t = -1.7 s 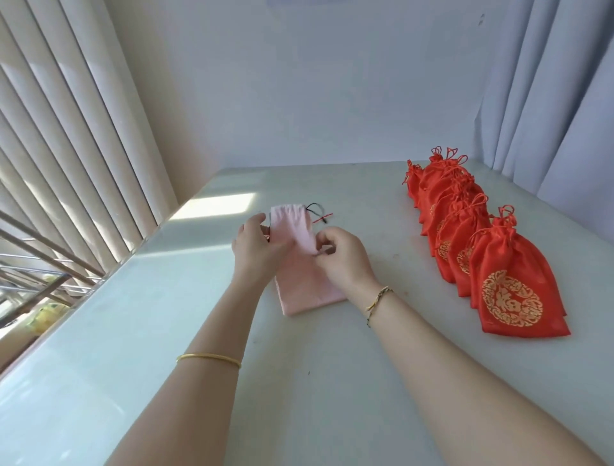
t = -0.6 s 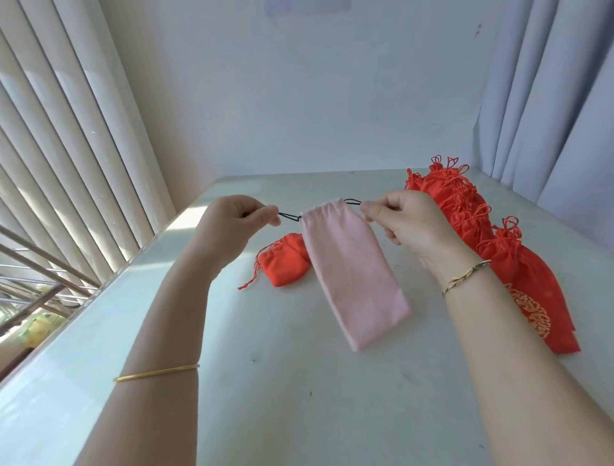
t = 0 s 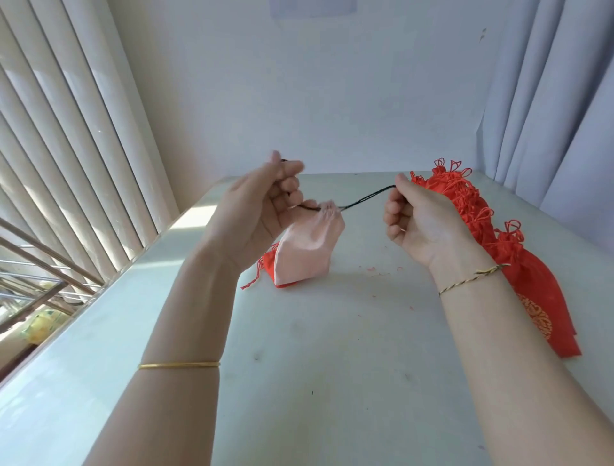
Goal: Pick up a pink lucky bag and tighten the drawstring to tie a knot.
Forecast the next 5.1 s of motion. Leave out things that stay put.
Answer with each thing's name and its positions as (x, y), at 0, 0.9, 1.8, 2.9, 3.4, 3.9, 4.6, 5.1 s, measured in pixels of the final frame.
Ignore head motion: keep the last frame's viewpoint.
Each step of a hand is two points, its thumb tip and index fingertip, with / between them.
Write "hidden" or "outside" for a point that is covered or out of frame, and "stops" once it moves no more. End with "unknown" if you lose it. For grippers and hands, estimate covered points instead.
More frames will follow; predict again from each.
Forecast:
pink drawstring bag: (310, 244) (324, 256) (331, 258) (336, 278) (361, 273) (351, 258) (343, 256) (357, 248)
left hand: (284, 157)/(301, 174) (323, 178)/(337, 184) (324, 187)/(340, 175) (312, 186)/(296, 176) (333, 193)/(335, 205) (307, 188)/(315, 189) (312, 199)/(293, 163) (298, 178)/(324, 165)
right hand: (393, 173)/(394, 192) (340, 189)/(340, 182) (327, 193)/(322, 203) (351, 163)/(359, 188) (342, 175)/(324, 187) (310, 210)/(319, 196) (322, 202)/(317, 207) (337, 198)/(332, 207)

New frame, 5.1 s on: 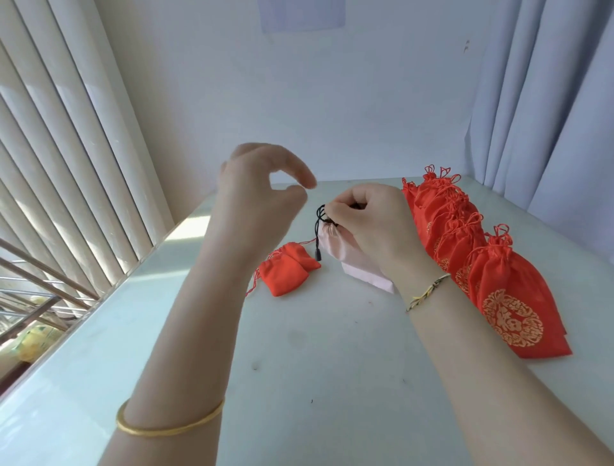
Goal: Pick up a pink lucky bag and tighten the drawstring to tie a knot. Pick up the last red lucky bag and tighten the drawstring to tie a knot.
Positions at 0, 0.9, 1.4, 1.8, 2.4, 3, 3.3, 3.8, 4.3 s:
pink drawstring bag: (351, 256) (352, 258) (356, 273) (377, 261) (525, 314) (501, 303) (501, 311) (530, 311) (530, 311)
small red drawstring bag: (282, 274) (282, 274) (282, 274) (282, 274) (282, 274) (282, 274) (282, 274) (339, 340) (314, 336)
small red drawstring bag: (303, 257) (303, 257) (303, 257) (303, 257) (303, 257) (303, 257) (303, 257) (303, 257) (328, 282)
left hand: (292, 189)/(317, 176) (323, 202)/(324, 200) (295, 194)/(291, 211) (316, 204)/(322, 211) (481, 285)/(475, 274) (468, 282)/(451, 263) (373, 277)/(363, 261) (313, 284)/(320, 272) (293, 306)/(270, 292)
right hand: (330, 206)/(326, 216) (329, 201)/(335, 210) (348, 204)/(351, 205) (347, 199)/(355, 189) (512, 234)/(516, 260) (511, 253)/(524, 261) (506, 247)/(512, 251) (371, 274)/(363, 260) (351, 280)/(353, 279)

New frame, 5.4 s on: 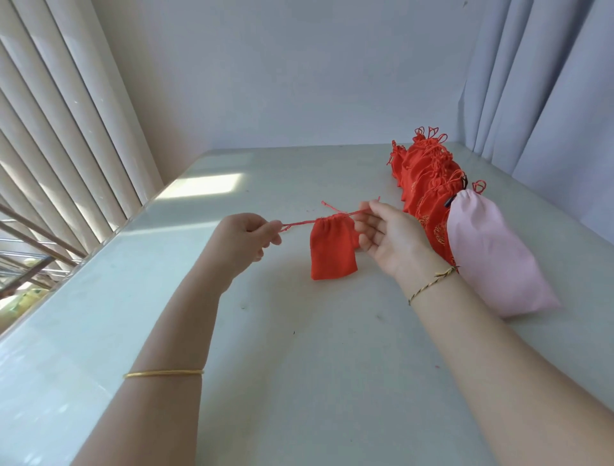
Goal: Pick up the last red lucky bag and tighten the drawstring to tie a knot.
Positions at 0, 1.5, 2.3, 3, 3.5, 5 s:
small red drawstring bag: (333, 247) (334, 260) (316, 267) (317, 250) (313, 253) (317, 263)
left hand: (275, 221)/(278, 239) (313, 235)/(312, 227) (308, 218)/(317, 199) (288, 198)/(292, 202) (290, 196)/(296, 206) (300, 216)/(304, 226)
right hand: (370, 202)/(362, 205) (330, 215)/(324, 224) (308, 220)/(301, 223) (341, 200)/(351, 214) (355, 208)/(362, 214) (304, 231)/(301, 228)

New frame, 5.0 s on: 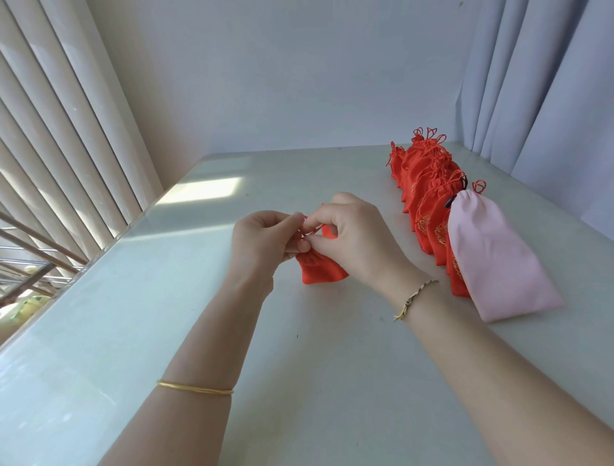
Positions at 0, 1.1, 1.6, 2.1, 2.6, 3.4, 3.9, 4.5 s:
small red drawstring bag: (319, 266) (325, 257) (327, 258) (339, 246) (460, 267) (521, 294) stops
small red drawstring bag: (329, 233) (329, 233) (329, 233) (329, 233) (329, 233) (371, 248) (365, 273) (344, 262)
left hand: (300, 219)/(305, 229) (328, 224)/(322, 216) (326, 229)/(321, 228) (300, 220)/(297, 223) (424, 224)/(424, 233) (347, 258)/(362, 256) (321, 254)/(334, 241) (303, 228)/(305, 235)
right hand: (305, 234)/(302, 231) (325, 226)/(338, 229) (325, 226)/(335, 229) (339, 217)/(337, 224) (452, 246)/(455, 249) (481, 216)/(477, 203) (367, 241)/(344, 231) (363, 229)/(361, 233)

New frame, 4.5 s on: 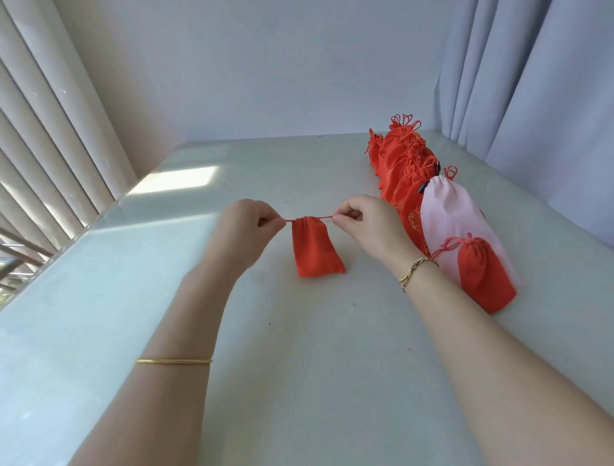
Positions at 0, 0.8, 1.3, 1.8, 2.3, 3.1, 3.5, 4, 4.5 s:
small red drawstring bag: (316, 248) (300, 260) (309, 262) (312, 254) (321, 262) (311, 251) (314, 251) (300, 231) (317, 254)
left hand: (276, 215)/(279, 223) (291, 230)/(311, 220) (305, 209)/(316, 220) (300, 214)/(303, 213) (305, 225)/(309, 207) (303, 208)/(315, 196) (299, 209)/(303, 194) (271, 186)/(276, 189) (308, 208)/(318, 214)
right hand: (338, 215)/(335, 220) (334, 206)/(325, 196) (321, 215)/(314, 209) (309, 220)/(315, 231) (308, 230)/(307, 228) (307, 212)/(306, 213) (334, 203)/(342, 212) (346, 223)/(350, 219) (326, 176)/(323, 186)

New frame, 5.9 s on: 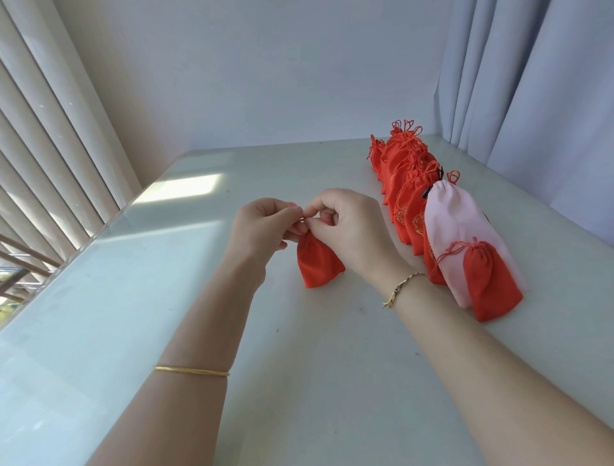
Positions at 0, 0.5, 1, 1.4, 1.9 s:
small red drawstring bag: (318, 260) (313, 260) (316, 260) (336, 251) (419, 269)
left hand: (300, 211)/(303, 216) (302, 220)/(314, 216) (312, 221)/(310, 224) (310, 223)/(310, 224) (402, 223)/(395, 235)
right hand: (307, 218)/(305, 215) (316, 222)/(325, 224) (326, 223)/(321, 219) (340, 223)/(334, 210) (423, 253)/(420, 248)

